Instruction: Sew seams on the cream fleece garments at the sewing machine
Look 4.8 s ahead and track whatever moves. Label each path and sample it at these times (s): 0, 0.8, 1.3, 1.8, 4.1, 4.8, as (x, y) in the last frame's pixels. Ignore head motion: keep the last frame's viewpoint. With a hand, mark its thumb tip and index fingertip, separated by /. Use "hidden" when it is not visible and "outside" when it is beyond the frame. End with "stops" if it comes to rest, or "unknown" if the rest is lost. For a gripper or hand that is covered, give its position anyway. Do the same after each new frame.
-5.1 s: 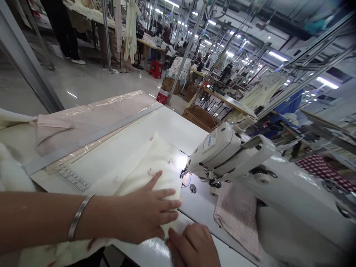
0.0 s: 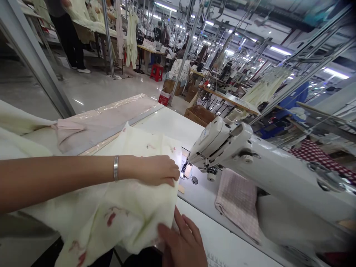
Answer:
cream fleece garment with pink prints: (125, 194) (125, 194) (130, 187) (128, 186) (122, 184) (106, 150)
left hand: (173, 183)/(170, 183) (173, 192)/(180, 179) (176, 183)/(181, 174) (174, 180)/(174, 184) (151, 231)/(155, 219) (124, 175)/(140, 158)

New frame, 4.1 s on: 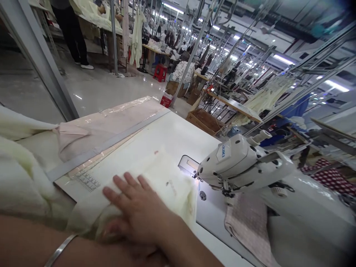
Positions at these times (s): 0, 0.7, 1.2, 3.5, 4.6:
cream fleece garment with pink prints: (131, 200) (114, 160) (116, 169) hidden (154, 218)
left hand: (162, 259)/(165, 241) (131, 189)/(149, 169) (166, 192)/(169, 191) unknown
right hand: (109, 224)/(110, 186) (146, 238)/(152, 205) (189, 217)/(184, 211) (203, 185)/(203, 185) (193, 220)/(194, 198)

